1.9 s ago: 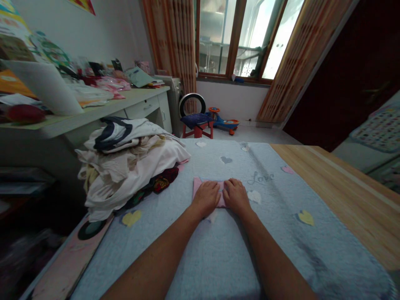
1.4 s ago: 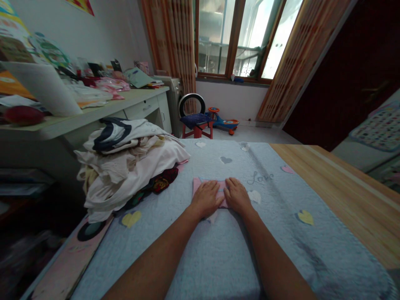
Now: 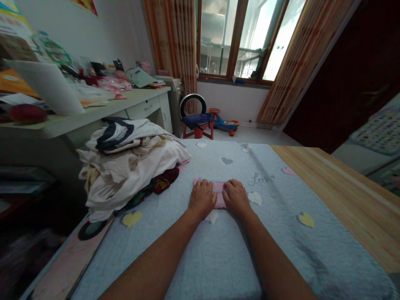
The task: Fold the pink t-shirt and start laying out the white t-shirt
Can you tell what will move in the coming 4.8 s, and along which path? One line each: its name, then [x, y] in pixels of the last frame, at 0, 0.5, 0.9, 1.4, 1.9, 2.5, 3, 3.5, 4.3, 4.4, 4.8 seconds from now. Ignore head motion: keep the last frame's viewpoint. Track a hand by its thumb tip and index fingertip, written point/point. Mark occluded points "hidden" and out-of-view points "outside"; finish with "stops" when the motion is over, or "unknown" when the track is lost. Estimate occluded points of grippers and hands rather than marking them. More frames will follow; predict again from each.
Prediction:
left hand: [216, 192]/[212, 188] [216, 194]/[212, 183] [216, 194]/[213, 183] [215, 194]/[213, 183] [211, 192]/[211, 181] [213, 192]/[216, 186] [219, 195]/[219, 187] [219, 197]/[219, 185] [218, 197]/[222, 187] stops
right hand: [224, 191]/[224, 188] [224, 191]/[223, 182] [224, 190]/[223, 184] [222, 192]/[221, 187] [220, 191]/[215, 186] [222, 191]/[221, 185] [223, 191]/[221, 184] [227, 187]/[224, 186] [229, 187]/[227, 183] stops

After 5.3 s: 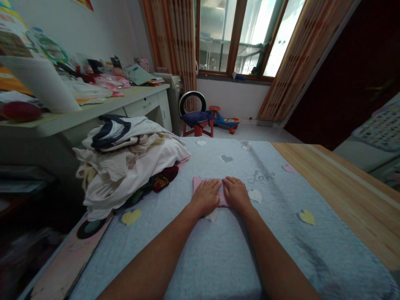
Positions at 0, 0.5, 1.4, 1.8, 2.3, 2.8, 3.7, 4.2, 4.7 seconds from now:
pink t-shirt with blue trim: [221, 193] [220, 193] [220, 192] [220, 193] [218, 193] [215, 192] stops
left hand: [217, 195]/[222, 184] [217, 194]/[221, 183] [217, 195]/[220, 184] [217, 194]/[220, 183] [216, 191]/[217, 181] [202, 185]/[203, 183] [206, 196]/[203, 182] [200, 193]/[203, 182] [199, 194]/[203, 182]
right hand: [225, 186]/[221, 181] [224, 186]/[219, 183] [228, 186]/[227, 181] [227, 186]/[227, 178] [223, 188]/[219, 182] [225, 188]/[223, 182] [214, 194]/[213, 183] [213, 192]/[207, 185] [211, 196]/[210, 181]

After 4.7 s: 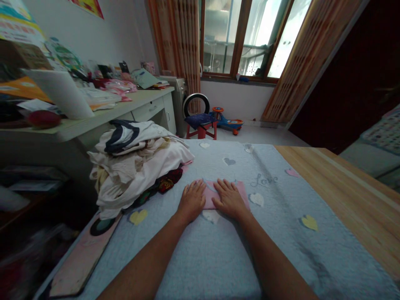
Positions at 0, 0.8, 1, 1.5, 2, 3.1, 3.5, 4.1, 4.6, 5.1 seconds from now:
left hand: [203, 196]/[206, 185] [203, 195]/[206, 185] [203, 195]/[206, 184] [211, 194]/[212, 186] [216, 201]/[214, 188] [223, 199]/[221, 186] [220, 198]/[220, 186] [218, 197]/[218, 186] [216, 196]/[216, 185] [214, 193]/[216, 184]
right hand: [214, 199]/[213, 184] [229, 191]/[228, 187] [229, 191]/[228, 183] [228, 191]/[231, 179] [225, 192]/[226, 181] [227, 192]/[225, 186] [226, 192]/[224, 189] [224, 191]/[219, 188] [223, 193]/[219, 186] [220, 194]/[217, 186]

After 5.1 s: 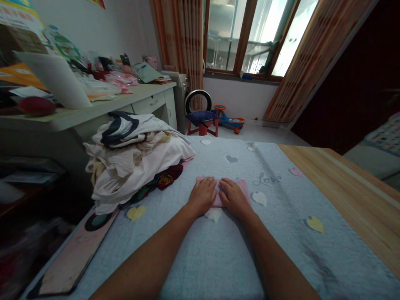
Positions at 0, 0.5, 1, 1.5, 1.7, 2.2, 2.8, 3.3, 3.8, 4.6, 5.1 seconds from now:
right hand: [222, 192]/[218, 184] [219, 193]/[217, 182] [224, 190]/[223, 186] [223, 190]/[223, 182] [225, 189]/[224, 181] [231, 188]/[230, 182] [231, 188]/[234, 177] [235, 187]/[234, 183] [234, 187]/[234, 179] [224, 191]/[222, 186] [223, 192]/[222, 186]

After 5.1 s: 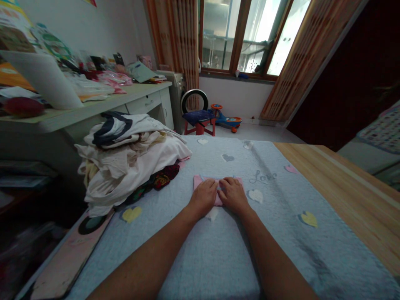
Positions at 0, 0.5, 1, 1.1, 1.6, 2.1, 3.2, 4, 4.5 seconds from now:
left hand: [217, 191]/[220, 186] [220, 194]/[219, 182] [219, 193]/[219, 182] [219, 193]/[218, 182] [218, 191]/[217, 183] [216, 191]/[214, 185] [204, 187]/[207, 183] [208, 189]/[203, 176] [200, 185]/[202, 181]

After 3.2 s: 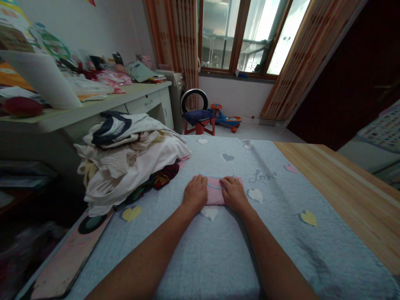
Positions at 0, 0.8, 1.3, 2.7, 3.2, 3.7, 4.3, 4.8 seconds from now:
left hand: [204, 187]/[206, 183] [208, 188]/[202, 176] [200, 185]/[202, 181] [212, 194]/[214, 183] [217, 193]/[220, 186] [221, 196]/[221, 183] stops
right hand: [223, 187]/[219, 182] [223, 187]/[219, 182] [223, 187]/[219, 182] [222, 190]/[221, 180] [222, 191]/[220, 182] [226, 194]/[220, 181] [223, 189]/[225, 178] [228, 187]/[227, 179]

